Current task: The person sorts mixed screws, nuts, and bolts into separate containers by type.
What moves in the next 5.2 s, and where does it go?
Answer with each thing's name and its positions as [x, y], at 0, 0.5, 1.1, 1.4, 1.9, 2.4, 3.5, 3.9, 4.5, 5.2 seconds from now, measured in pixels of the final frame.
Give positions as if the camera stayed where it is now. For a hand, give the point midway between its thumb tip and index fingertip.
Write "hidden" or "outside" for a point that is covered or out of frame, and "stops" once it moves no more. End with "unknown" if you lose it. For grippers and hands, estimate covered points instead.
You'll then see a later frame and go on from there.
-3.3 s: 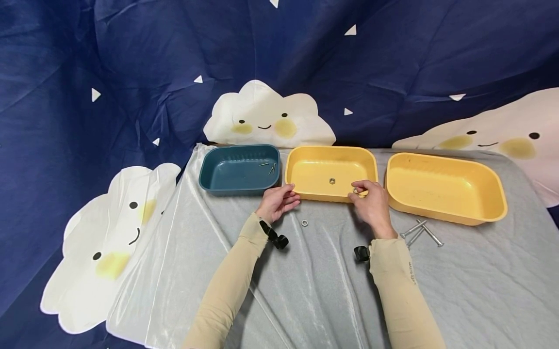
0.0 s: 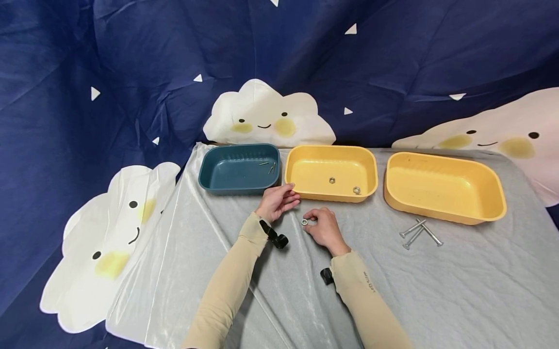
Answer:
silver hex nut: [304, 222] [305, 222] [304, 222] [306, 222] [306, 222] [309, 218] [313, 199] [314, 193] stops
right hand: [310, 223] [311, 224] [312, 224] [312, 224] [313, 224] [315, 221] [319, 201] [320, 195] [321, 190] [321, 189]

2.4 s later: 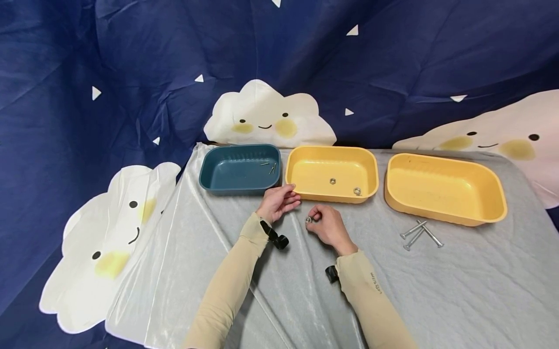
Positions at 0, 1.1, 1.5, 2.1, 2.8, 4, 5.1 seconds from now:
silver hex nut: [309, 219] [314, 200] [315, 193] [315, 190] [315, 190] [301, 182] [301, 182]
left hand: [301, 187] [302, 187] [302, 187] [301, 188] [301, 187] [302, 187] [328, 189]
right hand: [315, 222] [320, 202] [321, 195] [322, 191] [321, 190] [323, 191] [362, 190]

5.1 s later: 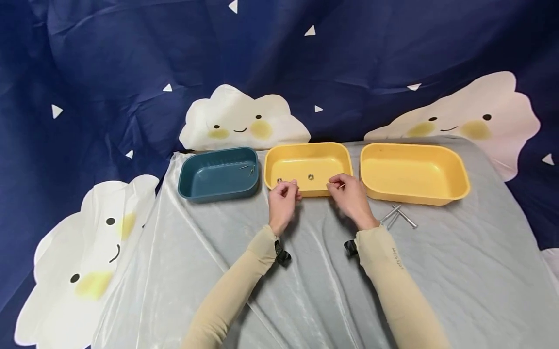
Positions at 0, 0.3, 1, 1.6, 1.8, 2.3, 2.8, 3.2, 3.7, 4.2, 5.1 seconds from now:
left hand: [303, 185] [332, 188] [368, 194] [375, 194] [376, 196] [387, 209] [392, 219] [392, 223] [392, 222] [388, 220] [386, 216]
right hand: [335, 183] [373, 176] [487, 180] [473, 183] stops

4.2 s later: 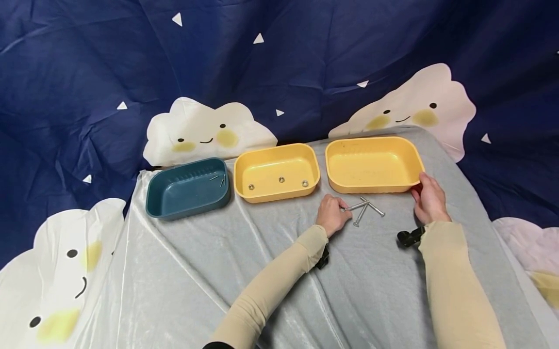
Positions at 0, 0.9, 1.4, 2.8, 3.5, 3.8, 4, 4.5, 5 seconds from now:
long silver bolt: [355, 207] [353, 205] [352, 204] [347, 181] [347, 179] [347, 181] [347, 182] [344, 180] [350, 158]
left hand: [355, 212] [353, 209] [353, 208] [346, 185] [346, 183] [347, 183] [347, 184] [347, 178] [347, 178]

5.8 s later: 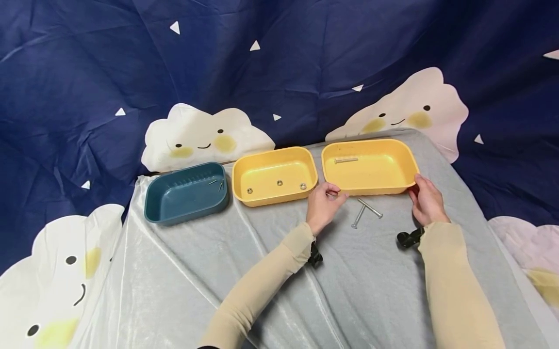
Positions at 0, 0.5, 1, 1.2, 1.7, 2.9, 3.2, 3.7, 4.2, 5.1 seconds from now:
long silver bolt: [359, 217] [359, 217] [359, 217] [359, 217] [358, 217] [359, 221] [358, 220] [358, 220] [356, 218] [351, 208]
left hand: [350, 193] [361, 215] [364, 223] [364, 224] [363, 225] [359, 226] [358, 226] [358, 225] [356, 221] [351, 212]

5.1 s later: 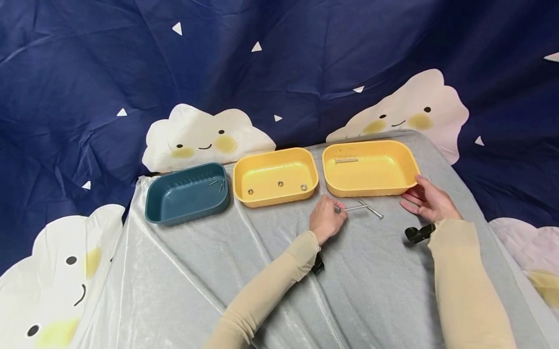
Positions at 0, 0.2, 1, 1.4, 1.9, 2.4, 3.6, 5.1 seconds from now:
long silver bolt: [352, 208] [352, 205] [348, 190] [348, 188] [347, 187] [349, 187] [397, 182] [397, 182]
left hand: [352, 213] [352, 208] [348, 193] [348, 190] [345, 189] [346, 189] [348, 184] [369, 205]

